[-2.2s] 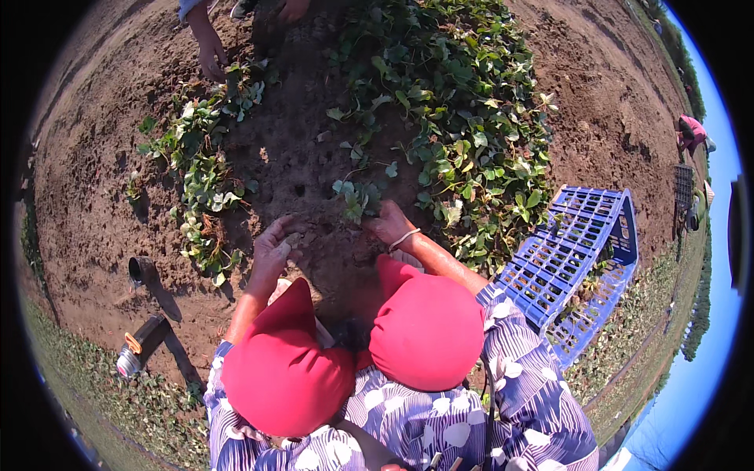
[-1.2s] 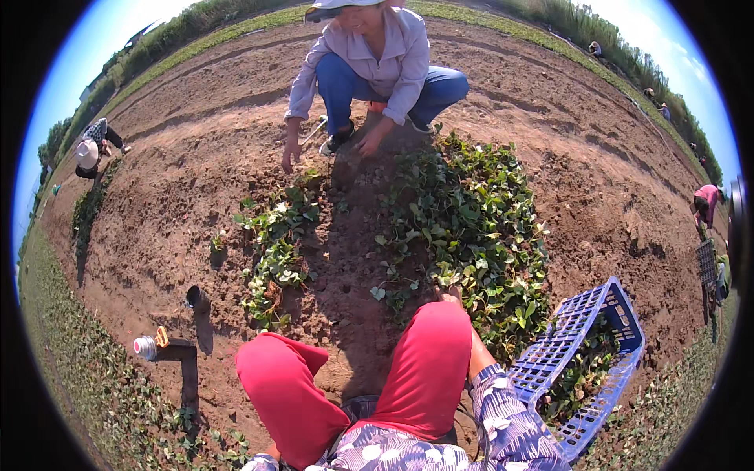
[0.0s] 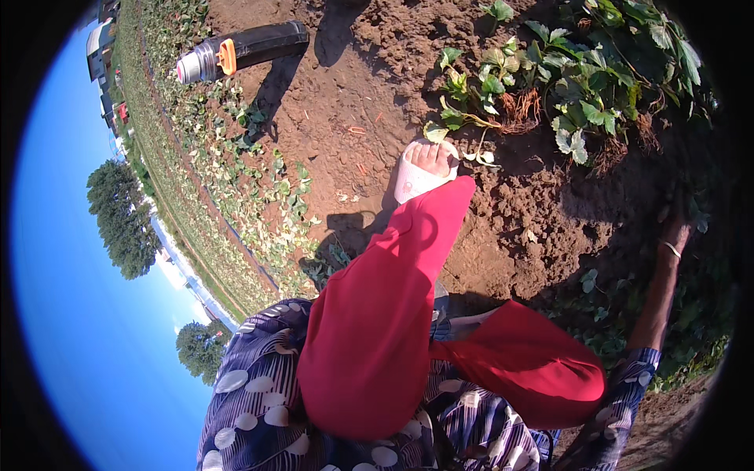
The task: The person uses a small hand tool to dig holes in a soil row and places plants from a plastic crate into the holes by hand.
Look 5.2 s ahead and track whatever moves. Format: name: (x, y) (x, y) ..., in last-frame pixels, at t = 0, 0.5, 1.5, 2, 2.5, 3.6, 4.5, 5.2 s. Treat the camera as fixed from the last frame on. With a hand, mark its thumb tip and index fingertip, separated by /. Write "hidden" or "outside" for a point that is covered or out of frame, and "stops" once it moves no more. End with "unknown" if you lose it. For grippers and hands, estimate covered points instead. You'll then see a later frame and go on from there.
small leafy strawberry seedling: (697, 212) (689, 222) (456, 390) (520, 307) (534, 289) (534, 313) stops
left hand: (349, 279)/(354, 275) (296, 215)/(302, 214) (483, 119)/(507, 145) (445, 141)/(469, 128) (470, 190)/(487, 173) (444, 191)/(458, 176) (448, 195)/(455, 182) (568, 115)/(584, 113)
right hand: (677, 192)/(677, 181) (672, 196)/(671, 192) (457, 372)/(461, 373) (516, 295)/(514, 293) (528, 288)/(533, 290) (555, 269)/(557, 263) (583, 266)/(587, 262) (525, 285)/(533, 276)

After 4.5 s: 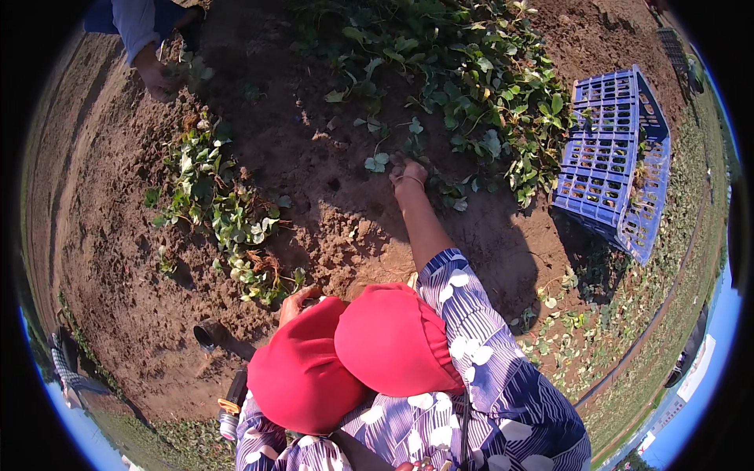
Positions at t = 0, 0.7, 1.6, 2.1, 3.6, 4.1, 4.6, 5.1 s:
small leafy strawberry seedling: (450, 193) (450, 193) (450, 193) (450, 193) (443, 196) (362, 199) (383, 174) (405, 215)
left hand: (322, 304)/(320, 297) (247, 239)/(245, 227) (295, 268)/(298, 259) (232, 208)/(236, 199) (335, 260)/(335, 254) (272, 336)/(272, 329) (263, 357)/(263, 349) (263, 282)/(268, 270)
right hand: (402, 155)/(399, 151) (425, 213)/(419, 206) (383, 208)/(374, 200) (409, 229)/(399, 221) (434, 225)/(432, 221) (388, 207)/(389, 195) (402, 191)/(401, 182) (413, 245)/(417, 233)

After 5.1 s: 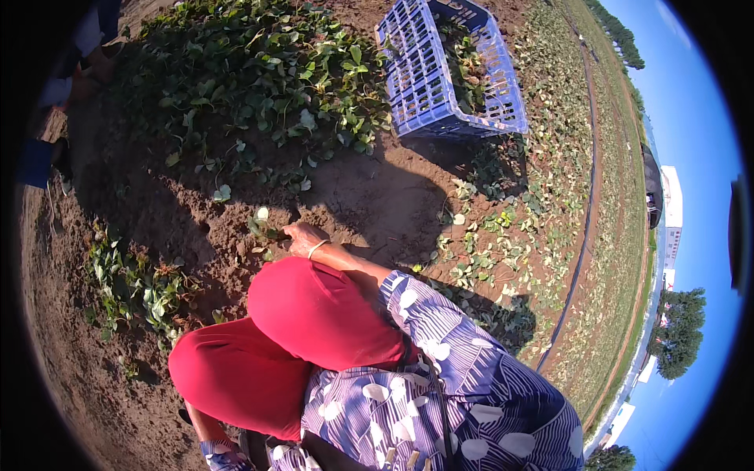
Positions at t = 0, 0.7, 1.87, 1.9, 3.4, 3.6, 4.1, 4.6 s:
small hand trowel with red T-handle: hidden hidden (496, 47) (485, 45) (364, 132) (352, 137) (344, 162) (361, 155)
small leafy strawberry seedling: (263, 226) (225, 249) stops
left hand: (193, 345)/(193, 334) (165, 273)/(172, 262) (294, 265)/(295, 254) (291, 269)/(292, 257) (264, 284)/(267, 270) stops
right hand: (290, 247)/(288, 236) (443, 91)/(434, 87) (525, 19)/(509, 15) (531, 17)/(510, 10) (350, 124)/(348, 119) (348, 131)/(344, 124) (336, 149)/(332, 145) (365, 133)/(362, 126)

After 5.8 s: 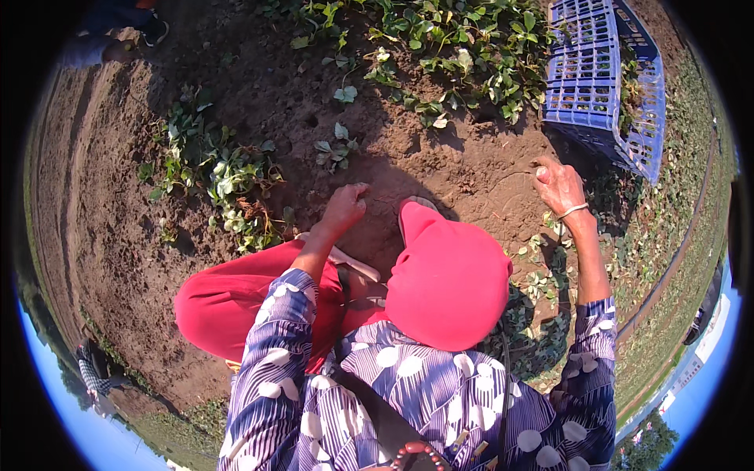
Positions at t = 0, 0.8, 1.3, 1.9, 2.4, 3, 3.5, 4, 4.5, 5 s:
small hand trowel with red T-handle: (542, 173) (500, 188) stops
small leafy strawberry seedling: (337, 148) (396, 130) (485, 112) (484, 101) (490, 103) stops
left hand: (359, 202)/(368, 189) (348, 199)/(352, 195) (353, 209)/(355, 197) (355, 210)/(357, 204) (362, 197)/(364, 189) (363, 200)/(366, 191) (349, 203)/(353, 196) (353, 207)/(355, 196) (368, 199)/(372, 190) (358, 205)/(359, 196)
right hand: (538, 177)/(537, 162) (391, 148)/(388, 133) (486, 126)/(488, 122) (485, 124)/(484, 124) (491, 129)/(488, 132) (485, 141)/(489, 136) (582, 126)/(581, 113) (594, 93)/(592, 95) (625, 99)/(625, 102) (626, 120)/(626, 122)

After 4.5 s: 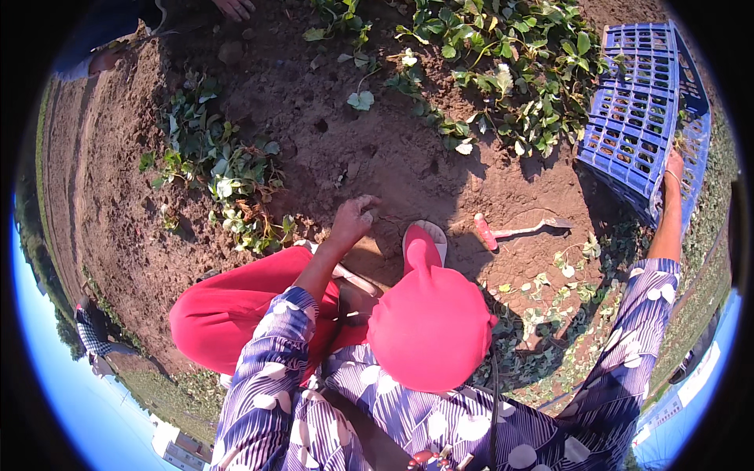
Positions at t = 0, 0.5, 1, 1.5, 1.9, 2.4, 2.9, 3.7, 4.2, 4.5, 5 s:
small hand trowel with red T-handle: (516, 232) (516, 232) (516, 232) (516, 232) (516, 232) (518, 230) (567, 223) (523, 143) (512, 194) (583, 202) (504, 157)
strawberry seedling with long brown roots: hidden hidden (663, 107) (346, 147) (402, 174) (398, 172) (347, 185) (333, 178) (340, 184) (329, 183) (331, 186)
left hand: (372, 216)/(377, 205) (361, 220)/(364, 209) (362, 223)/(367, 208) (367, 216)/(372, 204) (381, 192)/(385, 190) (427, 190)/(422, 196) (368, 197)/(366, 188) (363, 188)/(360, 179) (371, 202)/(362, 184) (355, 200)/(358, 190) (355, 203)/(359, 197)
right hand: (662, 143)/(661, 145) (659, 168)/(658, 168) (663, 124)/(661, 118) (418, 187)/(408, 176) (482, 227)/(486, 214) (484, 239)/(492, 226) (553, 220)/(563, 212) (539, 115)/(533, 102) (508, 195)/(506, 189) (623, 218)/(619, 195) (513, 155)/(508, 143)

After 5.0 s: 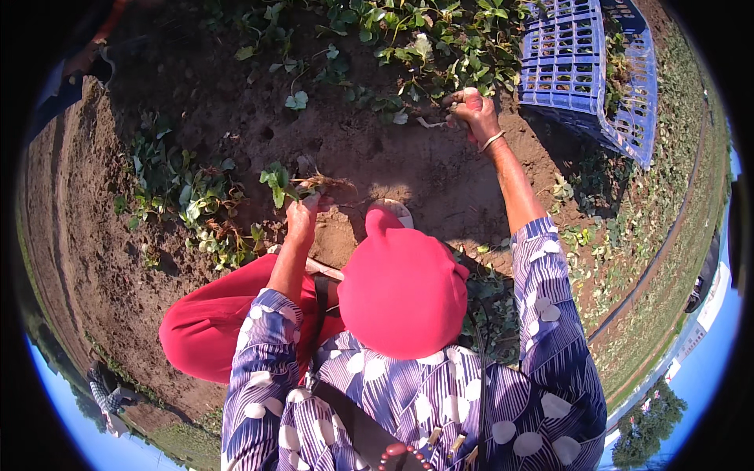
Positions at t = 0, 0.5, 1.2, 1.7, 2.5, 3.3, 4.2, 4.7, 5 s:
small hand trowel with red T-handle: (448, 118) (508, 161) (527, 146) (463, 168) (510, 178) stops
strawberry seedling with long brown roots: (291, 184) (293, 183) (289, 178) (291, 182) (334, 177) (400, 104) (403, 102) (400, 106) (397, 110)
left hand: (317, 195)/(320, 189) (319, 192)/(322, 184) (317, 187)/(320, 178) (316, 192)/(319, 185) (349, 195)/(353, 185) (355, 194)/(357, 184) (353, 191)/(356, 180) (359, 194)/(363, 186) (349, 199)/(354, 187)
right hand: (455, 113)/(448, 104) (541, 182)/(532, 173) (573, 153)/(566, 138) (473, 182)/(468, 170) (376, 188)/(374, 176) (417, 126)/(426, 127) (434, 135)/(432, 130) (427, 128)/(432, 120) (421, 129)/(427, 113)

